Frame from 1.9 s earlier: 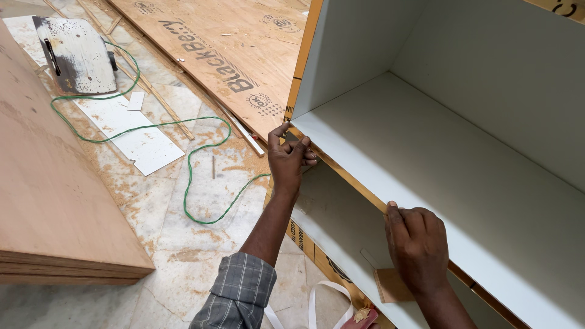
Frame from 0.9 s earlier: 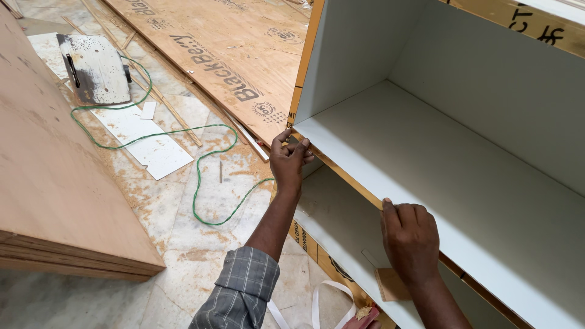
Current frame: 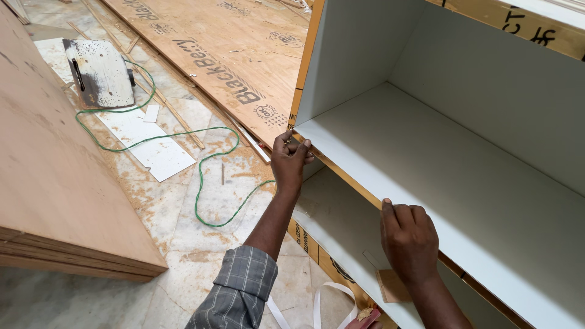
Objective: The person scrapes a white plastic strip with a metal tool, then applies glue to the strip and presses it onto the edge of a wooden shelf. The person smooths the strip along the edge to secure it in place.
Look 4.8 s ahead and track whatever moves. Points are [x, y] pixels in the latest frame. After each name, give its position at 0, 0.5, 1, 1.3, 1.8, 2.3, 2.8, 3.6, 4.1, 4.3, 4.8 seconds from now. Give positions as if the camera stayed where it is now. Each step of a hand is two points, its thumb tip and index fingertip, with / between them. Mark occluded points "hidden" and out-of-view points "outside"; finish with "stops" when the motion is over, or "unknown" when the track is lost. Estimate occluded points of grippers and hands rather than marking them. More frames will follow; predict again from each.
gold edge banding strip: [463, 275] [458, 272] [454, 271] [454, 269] [453, 265] [449, 284] [449, 284] [442, 302] [443, 308] stops
left hand: [308, 141]/[293, 131] [303, 140]/[292, 132] [301, 141]/[289, 131] [299, 143]/[293, 137] [316, 170]/[314, 165] outside/[438, 302] outside outside outside outside outside
right hand: [384, 212]/[387, 203] [383, 212]/[386, 201] [383, 212]/[385, 200] [386, 211]/[385, 199] [392, 212]/[389, 197] outside/[489, 324] outside outside outside outside outside

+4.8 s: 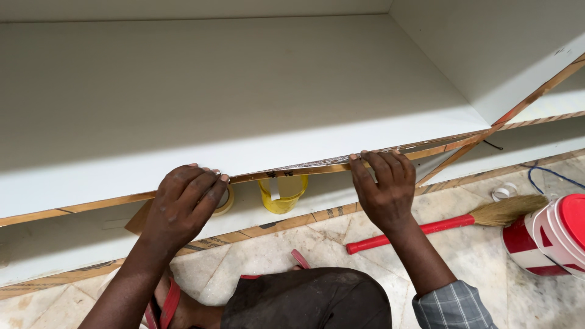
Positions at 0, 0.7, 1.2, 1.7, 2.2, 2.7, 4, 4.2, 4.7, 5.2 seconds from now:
gold edge banding strip: [233, 179] [232, 179] [231, 180] [234, 182] [234, 181] [224, 180] [219, 180] [218, 180] [216, 176] [215, 174]
right hand: [352, 169]/[353, 157] [301, 180]/[301, 166] [326, 178]/[335, 160] [294, 181]/[281, 170] [347, 169]/[345, 162] [409, 165]/[433, 140] [447, 134]/[447, 139] [449, 139]/[450, 142] [456, 130]/[459, 136] [453, 127]/[456, 132]

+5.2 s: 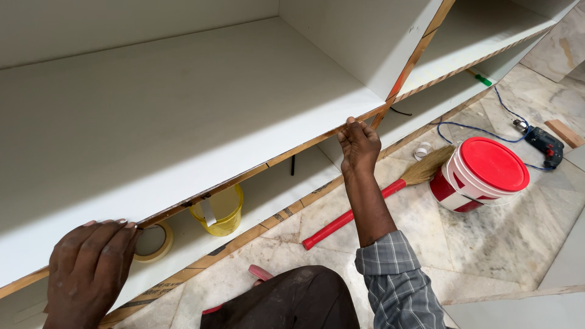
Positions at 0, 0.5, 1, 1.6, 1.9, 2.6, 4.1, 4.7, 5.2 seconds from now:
gold edge banding strip: [152, 219] [151, 219] [147, 216] [176, 203] [185, 197] [182, 197] [177, 199] [168, 202] [152, 211]
left hand: [137, 242]/[129, 229] [134, 239]/[127, 228] [123, 243]/[112, 227] [273, 161]/[273, 143] [268, 157]/[273, 146] [269, 155]/[271, 147] stops
right hand: [352, 118]/[358, 121] [351, 117]/[355, 121] [359, 121]/[360, 123] [367, 109]/[366, 106] [370, 106]/[367, 105] [372, 103]/[370, 102] [331, 135]/[351, 112] [313, 147]/[332, 123] [268, 169]/[289, 143]

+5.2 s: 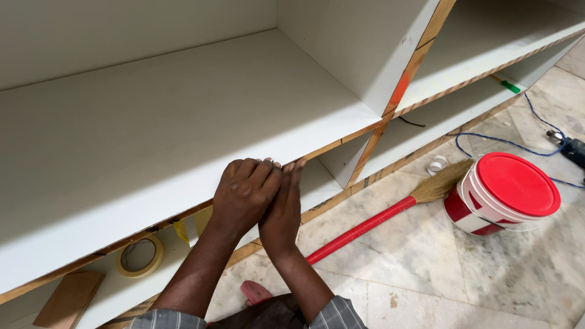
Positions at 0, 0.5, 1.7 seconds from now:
gold edge banding strip: [146, 233] [155, 230] [158, 223]
right hand: [270, 189]/[291, 164] [318, 172]/[340, 147] [358, 146]/[385, 123]

